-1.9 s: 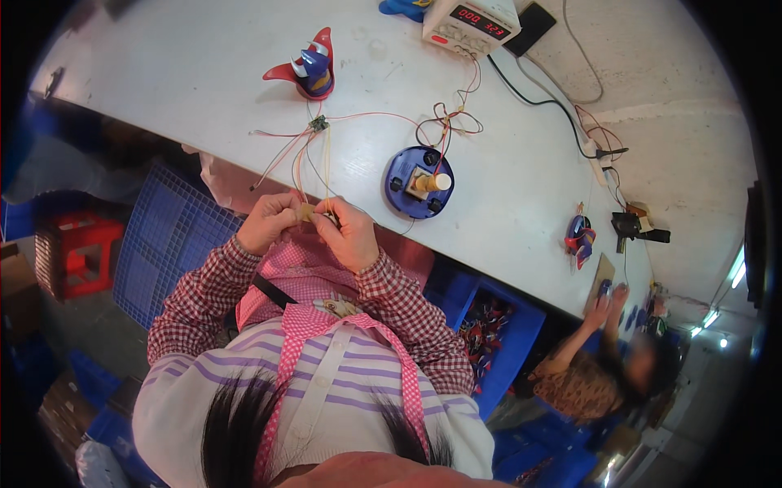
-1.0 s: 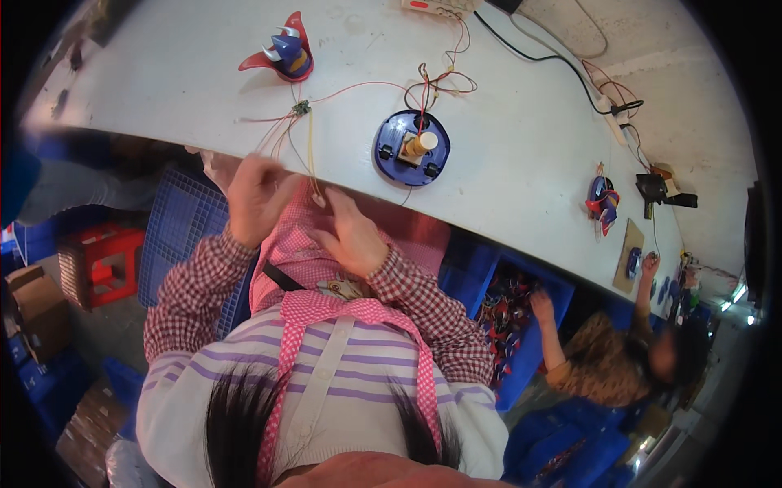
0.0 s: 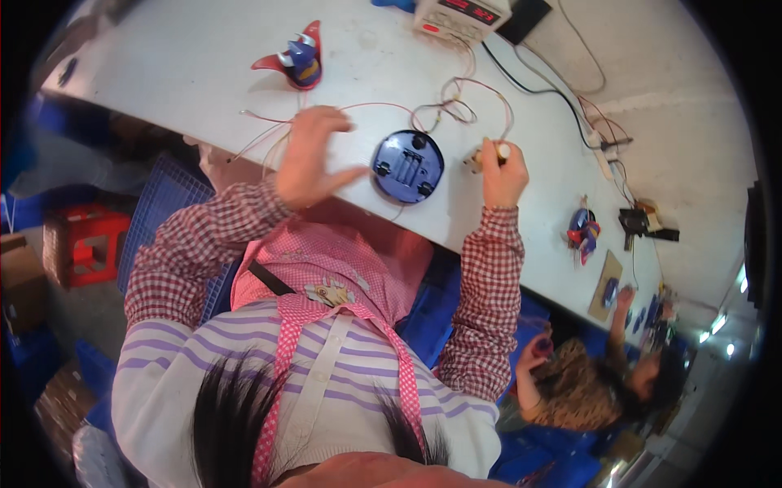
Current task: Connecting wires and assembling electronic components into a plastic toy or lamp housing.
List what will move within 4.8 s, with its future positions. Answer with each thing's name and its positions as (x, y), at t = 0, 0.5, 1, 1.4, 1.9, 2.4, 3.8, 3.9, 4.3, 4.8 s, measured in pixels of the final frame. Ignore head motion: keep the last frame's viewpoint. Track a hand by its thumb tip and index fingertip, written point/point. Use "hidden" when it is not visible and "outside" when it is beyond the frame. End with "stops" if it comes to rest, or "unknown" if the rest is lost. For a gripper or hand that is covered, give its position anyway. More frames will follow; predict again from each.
purple horned toy head with red collar: (299, 60) (304, 51) (328, 68) (397, 144) (326, 88) (249, 64) (182, 1) stops
round blue plastic base: (407, 167) (407, 167) (407, 167) (411, 177) (355, 119) (299, 63) outside stops
wire harness with small circuit boards: (269, 137) (289, 122) (343, 125) (380, 201) (349, 161) (280, 107) hidden hidden hidden hidden
purple horned toy head with red collar: (585, 233) (585, 233) (585, 233) (585, 233) (585, 233) (585, 233) (585, 233) (585, 233) (575, 230) (537, 238)
round blue plastic base: hidden hidden hidden hidden hidden hidden (606, 236) (599, 231) (579, 218) (547, 236)
left hand: (362, 174)/(350, 120) (310, 71)/(292, 51) (326, 86)/(336, 77) (387, 174)/(392, 141) (342, 96)/(354, 93) (238, 61)/(268, 59) (254, 100)/(264, 80) (313, 198)/(330, 180) (496, 267)/(508, 249) (526, 260)/(548, 220)
right hand: (486, 146)/(493, 145) (301, 130)/(305, 119) (367, 137)/(376, 131) (424, 166)/(438, 157) (386, 113)/(400, 95) (304, 160)/(303, 149) (492, 192)/(516, 184) (577, 204)/(593, 206) (588, 207)/(581, 213) (538, 233)/(535, 228)

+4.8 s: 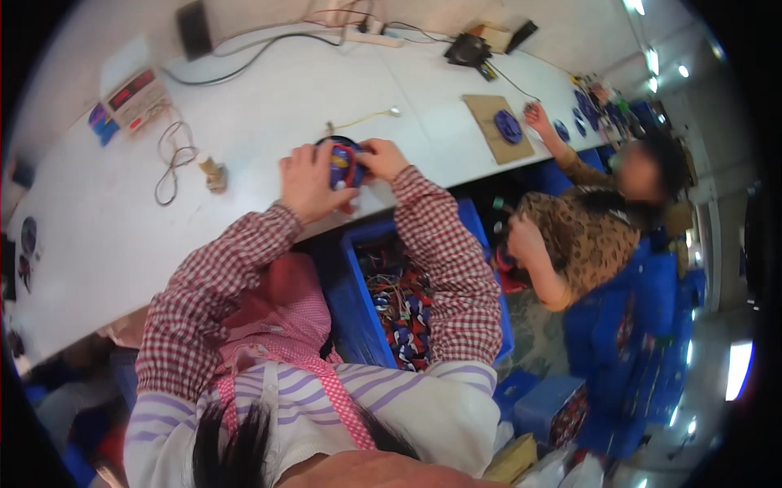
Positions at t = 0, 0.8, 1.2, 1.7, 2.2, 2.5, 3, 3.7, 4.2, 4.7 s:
wired test probe with yellow handle: (214, 174) (214, 174) (214, 174) (214, 174) (214, 174) (217, 163) (197, 165) (176, 197) (158, 221) (158, 226)
purple horned toy head with red collar: (341, 166) (73, 272) (89, 247) (87, 215) (79, 233) (84, 240) stops
round blue plastic base: (341, 156) (266, 252) (199, 244) (196, 233) (196, 228) (196, 228) (198, 228) (177, 226) (166, 229) (164, 229)
wire harness with small circuit boards: (348, 123) (153, 301) (143, 282) (116, 280) stops
left hand: (352, 192)/(333, 142) (67, 286)/(70, 240) (88, 257)/(96, 234) (94, 240)/(101, 225) (102, 249)/(102, 221) (161, 220)/(161, 211) (178, 213)/(179, 206) (163, 226)/(165, 209) (162, 220)/(163, 205) (162, 220)/(164, 203)
right hand: (358, 156)/(358, 153) (299, 218)/(287, 203) (231, 216)/(226, 208) (224, 205)/(222, 194) (225, 189)/(238, 171) (210, 178)/(224, 154) (192, 168)/(202, 164) (182, 200)/(187, 185) (178, 219)/(173, 206) (180, 223)/(170, 211)

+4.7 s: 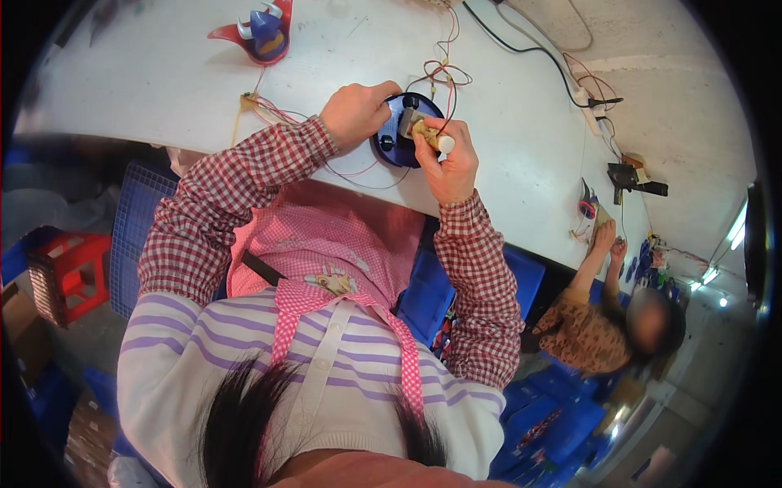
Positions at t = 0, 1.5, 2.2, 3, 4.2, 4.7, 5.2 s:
wire harness with small circuit boards: (269, 110) (285, 126) (296, 122) (275, 137) (268, 124) (261, 123) (272, 127)
left hand: (383, 105)/(394, 91) (226, 190)/(215, 170) (261, 177)/(259, 167) (303, 168)/(302, 174) (239, 207)/(247, 188) (231, 198)/(239, 178) (264, 194)/(271, 179)
right hand: (421, 137)/(428, 122) (348, 183)/(341, 165) (350, 141)/(338, 132) (329, 161)/(316, 147) (261, 110)/(259, 92) (265, 87)/(267, 80) (268, 90)/(263, 77)

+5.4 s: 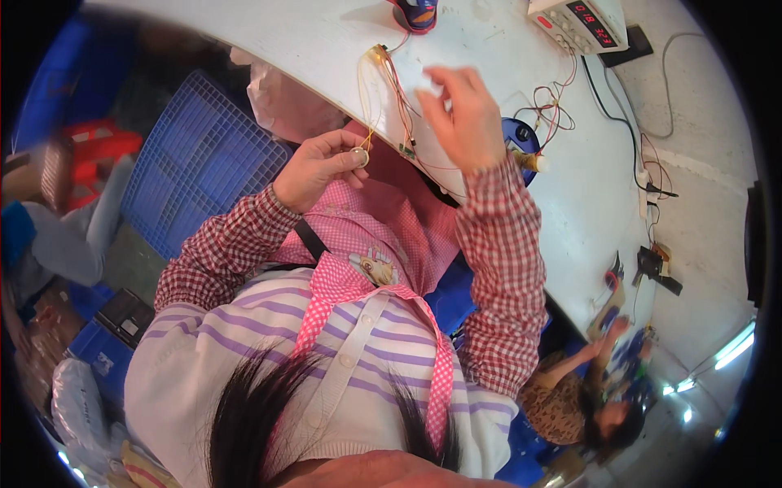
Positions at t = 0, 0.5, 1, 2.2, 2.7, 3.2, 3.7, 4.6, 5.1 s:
wire harness with small circuit boards: (391, 95) (388, 96) (394, 96) (404, 92) (397, 86) (391, 75) (392, 71) (389, 77) (405, 99)
left hand: (359, 157)/(368, 145) (377, 152)/(383, 151) (394, 136)/(396, 144) (404, 114)/(402, 129) (396, 112)/(395, 125) (390, 98)/(386, 114) (394, 95)/(392, 110) (393, 105)/(392, 116) (360, 109)/(363, 77)
right hand: (426, 99)/(427, 77) (407, 158)/(414, 137) (422, 164)/(429, 148) (429, 149)/(438, 145) (423, 146)/(433, 142) (408, 125)/(414, 124) (401, 117)/(406, 116) (406, 129)/(415, 126) (455, 168)/(473, 173)

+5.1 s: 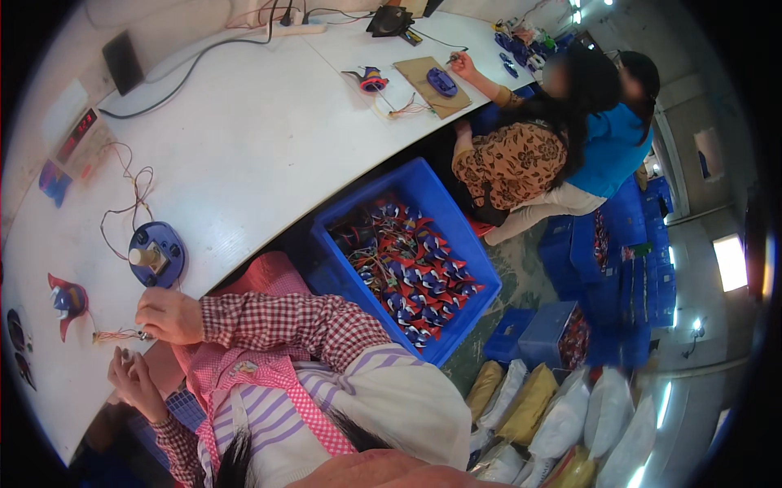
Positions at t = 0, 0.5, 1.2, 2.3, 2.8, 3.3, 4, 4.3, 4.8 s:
wired test probe with yellow handle: (145, 257) (145, 257) (146, 261) (192, 189) stops
purple horned toy head with red collar: (67, 301) (67, 301) (67, 301) (67, 301) (67, 301) (67, 301) (67, 291) (63, 311) (92, 295)
wire harness with small circuit boards: (120, 335) (128, 335) (128, 335) (128, 335) (128, 335) (128, 335) (106, 313) (133, 312) (157, 265)
left hand: (132, 358)/(116, 347) (138, 345)/(111, 339) (176, 282)/(134, 255) (150, 344)/(131, 336) (119, 357)/(96, 359) (95, 315)/(70, 321) (85, 279)/(74, 283) (70, 293)/(75, 283) (100, 284)/(104, 269)
right hand: (148, 327)/(144, 321) (153, 273)/(151, 238) (144, 274)/(145, 256) (184, 197)/(192, 185) (220, 202)/(224, 187) (159, 264)/(151, 256) (106, 322)/(98, 313) (100, 297)/(98, 292) (129, 236)/(131, 226)

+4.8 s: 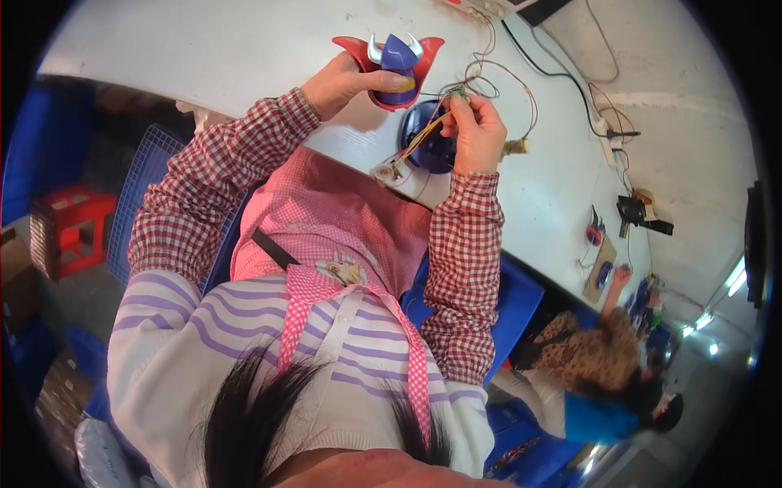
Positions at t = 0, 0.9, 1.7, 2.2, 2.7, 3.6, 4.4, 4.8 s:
purple horned toy head with red collar: (395, 68) (458, 113) outside outside outside outside outside hidden
round blue plastic base: (431, 137) (442, 147) (248, 14) outside outside outside outside hidden
wire harness with small circuit boards: (423, 132) (406, 145) (235, 59) hidden hidden hidden hidden hidden
left hand: (407, 78)/(412, 71) (457, 122)/(445, 107) (239, 2)/(233, 3) outside (146, 4)/outside (435, 260)/(449, 255) (543, 240)/(553, 230) (556, 215)/(568, 201)
right hand: (456, 98)/(459, 93) (463, 114)/(469, 107) (408, 142)/(421, 125) (391, 151)/(399, 147) (399, 153)/(416, 147) (556, 431)/(590, 429) (552, 238)/(565, 237) (552, 237)/(563, 236)

